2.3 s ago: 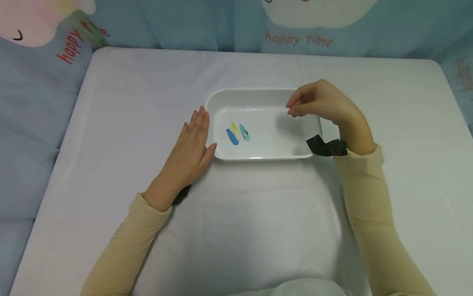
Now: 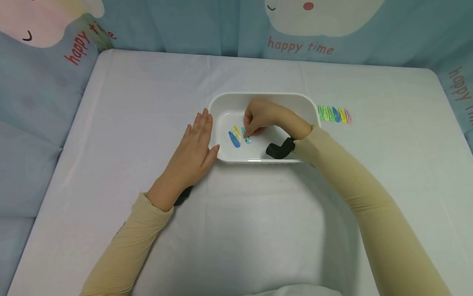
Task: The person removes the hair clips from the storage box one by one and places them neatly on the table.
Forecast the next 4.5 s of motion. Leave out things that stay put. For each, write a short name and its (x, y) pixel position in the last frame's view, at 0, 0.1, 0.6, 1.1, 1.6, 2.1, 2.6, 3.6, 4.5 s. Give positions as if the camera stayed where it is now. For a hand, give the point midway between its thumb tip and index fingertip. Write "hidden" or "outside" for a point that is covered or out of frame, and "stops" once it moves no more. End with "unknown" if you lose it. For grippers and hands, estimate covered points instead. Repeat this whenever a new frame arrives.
teal hair clip: (246, 136) (246, 136) (248, 134) (250, 133) (250, 133) (250, 133) (250, 127) (257, 116) (280, 111)
right hand: (243, 133) (244, 134) (244, 132) (245, 131) (246, 131) (245, 131) (245, 124) (254, 114) (278, 108)

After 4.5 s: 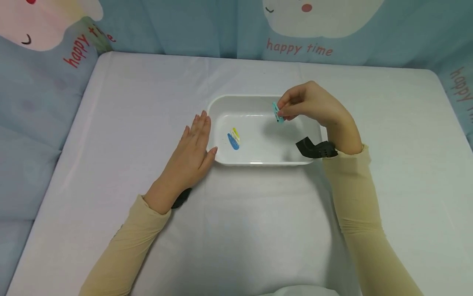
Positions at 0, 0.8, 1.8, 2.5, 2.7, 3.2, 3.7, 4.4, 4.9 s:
teal hair clip: (278, 113) (293, 105) (318, 99) (326, 99) (328, 98) (337, 100) (355, 100) (361, 111) (360, 116)
right hand: (276, 110) (291, 103) (317, 98) (325, 98) (328, 97) (337, 98) (353, 98) (360, 107) (359, 110)

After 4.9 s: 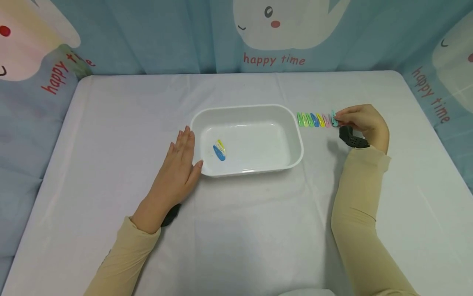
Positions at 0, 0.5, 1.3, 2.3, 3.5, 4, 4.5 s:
right hand: (333, 114) (330, 116) (332, 116) (329, 105) (298, 101) (280, 107) unknown

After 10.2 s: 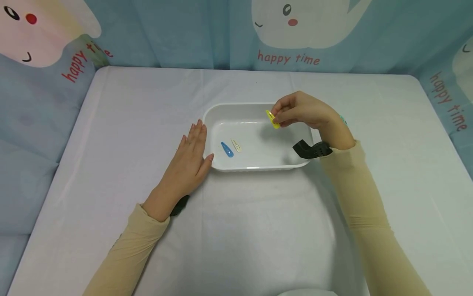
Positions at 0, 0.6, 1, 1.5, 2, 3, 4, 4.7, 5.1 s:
bright yellow hair clip: (273, 119) (286, 117) (293, 114) (303, 110) (309, 109) (320, 109) (338, 107) (349, 110) (350, 114)
right hand: (270, 118) (283, 116) (290, 113) (300, 108) (306, 106) (319, 107) (339, 105) (350, 107) (350, 111)

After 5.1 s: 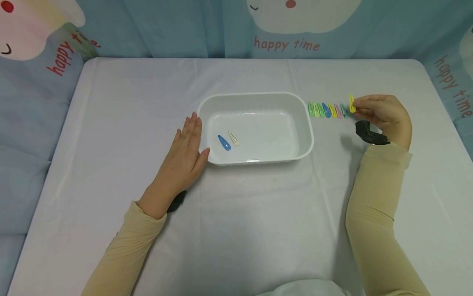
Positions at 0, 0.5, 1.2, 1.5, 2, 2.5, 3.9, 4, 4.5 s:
right hand: (352, 101) (349, 105) (349, 107) (349, 107) (350, 106) (352, 106) (326, 88) (321, 89) (293, 98)

